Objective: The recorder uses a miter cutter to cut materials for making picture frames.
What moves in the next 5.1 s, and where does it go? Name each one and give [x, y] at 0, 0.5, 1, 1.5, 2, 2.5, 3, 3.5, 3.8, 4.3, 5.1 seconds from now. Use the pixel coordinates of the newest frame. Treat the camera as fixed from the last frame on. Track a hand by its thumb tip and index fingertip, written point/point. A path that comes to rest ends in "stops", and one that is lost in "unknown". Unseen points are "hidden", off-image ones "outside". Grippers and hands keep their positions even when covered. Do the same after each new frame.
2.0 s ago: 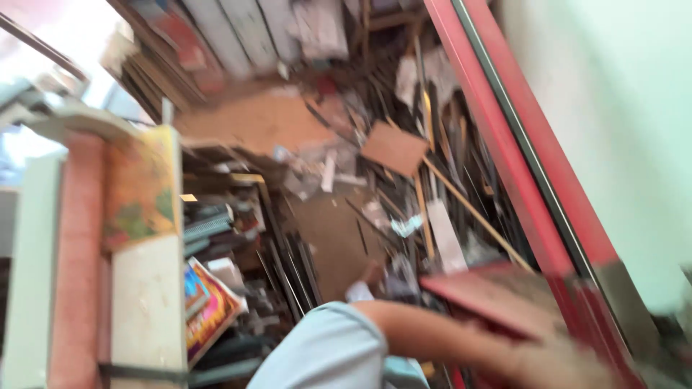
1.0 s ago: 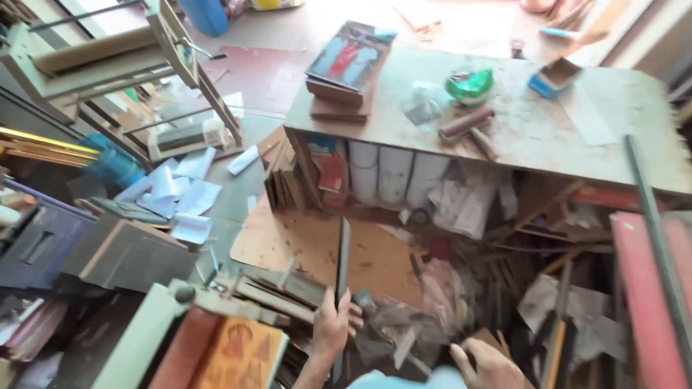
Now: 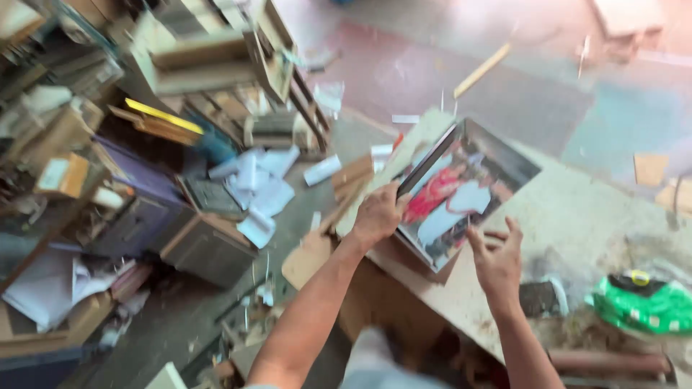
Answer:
short black frame moulding piece: [416, 173] [433, 173] [412, 183] [439, 173] [436, 172] [426, 184] [419, 185] [413, 185] [408, 186] [397, 151] [395, 150]
mounted photograph of three people: [463, 194] [487, 186] [483, 208] [515, 214] [513, 202] [501, 203] [493, 207] [483, 206] [480, 207] [501, 206] [456, 208]
left hand: [407, 191]/[396, 178] [421, 192]/[409, 176] [415, 175]/[416, 195] [439, 167]/[437, 186] [443, 176]/[430, 178] [439, 162]/[436, 184] [434, 166]/[437, 187] [425, 168]/[429, 186] [420, 169]/[424, 186] [392, 180]/[399, 180] [400, 172]/[397, 173]
right hand: [468, 224]/[504, 211] [472, 221]/[511, 215] [506, 249]/[508, 240] [536, 269]/[542, 259] [532, 261]/[536, 248] [521, 241]/[526, 222] [513, 244]/[518, 227] [502, 245]/[507, 228] [498, 246]/[502, 229] [483, 272]/[512, 254] [476, 242]/[486, 234]

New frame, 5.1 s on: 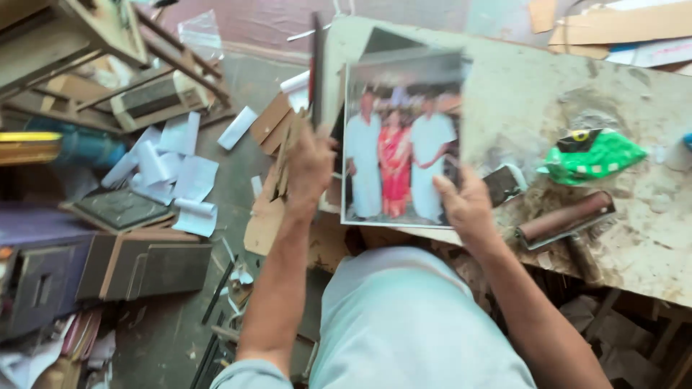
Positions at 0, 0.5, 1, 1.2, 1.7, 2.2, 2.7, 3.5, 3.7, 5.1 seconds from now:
short black frame moulding piece: [317, 108] [478, 184] [581, 361] outside outside outside outside outside outside outside
left hand: [333, 131]/[329, 133] [477, 197]/[473, 176] [575, 372]/[599, 363] outside outside outside outside outside outside outside
right hand: [436, 179]/[440, 165] [561, 202]/[569, 193] outside outside outside outside outside outside outside outside

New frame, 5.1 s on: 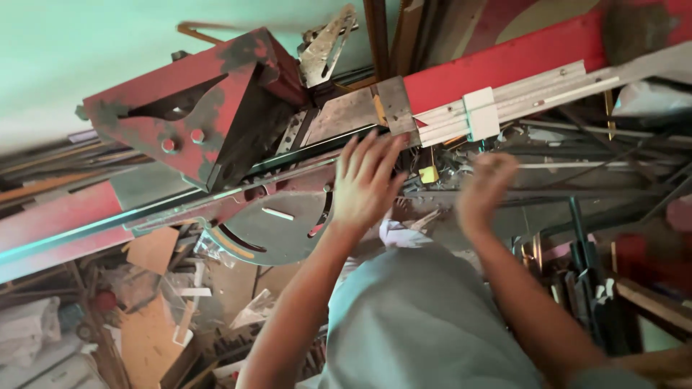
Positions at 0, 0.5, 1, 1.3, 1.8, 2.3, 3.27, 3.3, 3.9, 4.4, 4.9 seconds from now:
left hand: [404, 174]/[395, 140] [423, 137]/[415, 112] [421, 135]/[414, 116] stops
right hand: [480, 158]/[487, 156] [502, 137]/[475, 151] [485, 142]/[475, 154] [476, 152]/[474, 150] [481, 147]/[499, 148] [561, 75]/[575, 58] [564, 76]/[566, 64] [564, 76]/[567, 64] [546, 102]/[566, 85] [478, 146]/[491, 142] [506, 135]/[482, 153]

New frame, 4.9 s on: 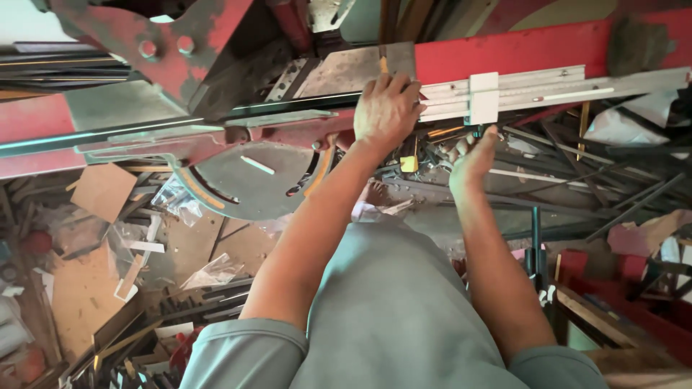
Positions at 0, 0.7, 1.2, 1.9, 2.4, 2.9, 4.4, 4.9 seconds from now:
short black frame moulding piece: [324, 102] [313, 104] [313, 103] [315, 104] [320, 108] [327, 105] [332, 107] [339, 106]
left hand: [424, 109]/[418, 89] [349, 104]/[345, 94] [352, 108]/[352, 96] [363, 98]/[361, 87] [340, 112]/[337, 105] [344, 114]/[338, 99] [347, 113]/[335, 103] [347, 115]/[335, 104]
right hand: [499, 128]/[472, 143] [500, 129]/[470, 139] [466, 80]/[444, 103] [382, 90]/[373, 78] [389, 96]/[386, 90] [396, 97]/[402, 86] [383, 117]/[382, 99] [361, 173]/[367, 136]

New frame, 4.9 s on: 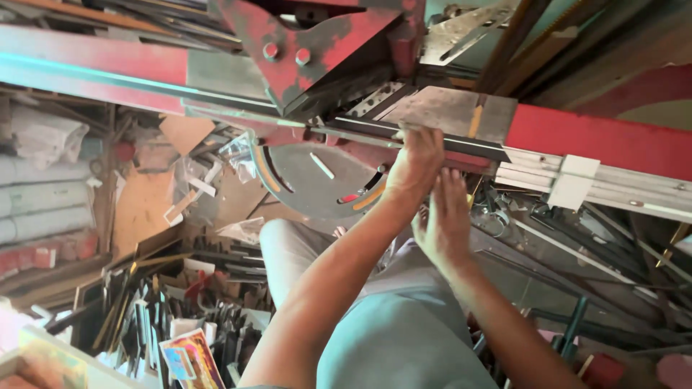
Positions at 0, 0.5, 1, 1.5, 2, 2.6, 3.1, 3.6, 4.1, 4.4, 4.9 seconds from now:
left hand: [426, 148]/[419, 134] [426, 147]/[417, 130] [444, 150]/[435, 136] [442, 149]/[435, 138] [489, 164]/[507, 124] [523, 203]/[553, 162] [394, 235]/[386, 229] [407, 208]/[411, 208] [407, 209]/[410, 203] stops
right hand: [419, 208]/[439, 177] [393, 218]/[400, 203] [391, 210]/[404, 188] [390, 204]/[402, 183] [392, 208]/[403, 188] [392, 211]/[401, 192] [460, 172]/[461, 157] [446, 144]/[457, 135] [445, 146]/[471, 139] [443, 143]/[470, 136] [443, 140]/[468, 134]

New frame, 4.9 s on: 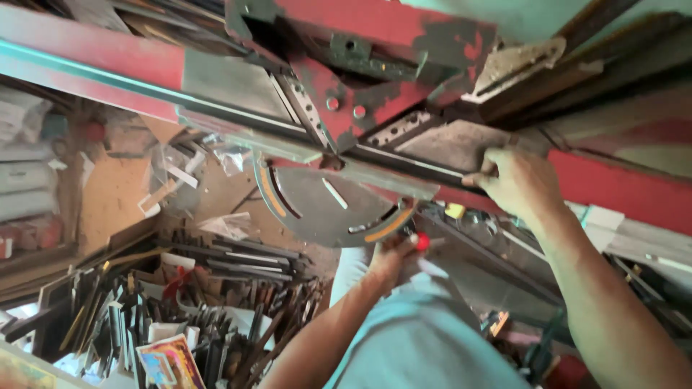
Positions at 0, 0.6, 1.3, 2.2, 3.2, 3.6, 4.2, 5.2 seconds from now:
short black frame moulding piece: [435, 171] [436, 172] hidden [279, 192] [286, 189] [274, 190] stops
long black frame moulding strip: [141, 92] [141, 92] [141, 92] [69, 125] [187, 131] [146, 132] [145, 132] [161, 134]
left hand: [415, 241]/[413, 229] [406, 247]/[398, 238] [212, 202]/[196, 178] [249, 156]/[252, 124] [241, 143]/[235, 123] [250, 152]/[247, 126] stops
right hand: [464, 183]/[492, 180] [467, 187]/[486, 181] [441, 263]/[445, 256] [307, 214]/[305, 203] [316, 223]/[312, 217] [314, 223]/[312, 219] [383, 240]/[406, 225] [387, 241]/[405, 232]

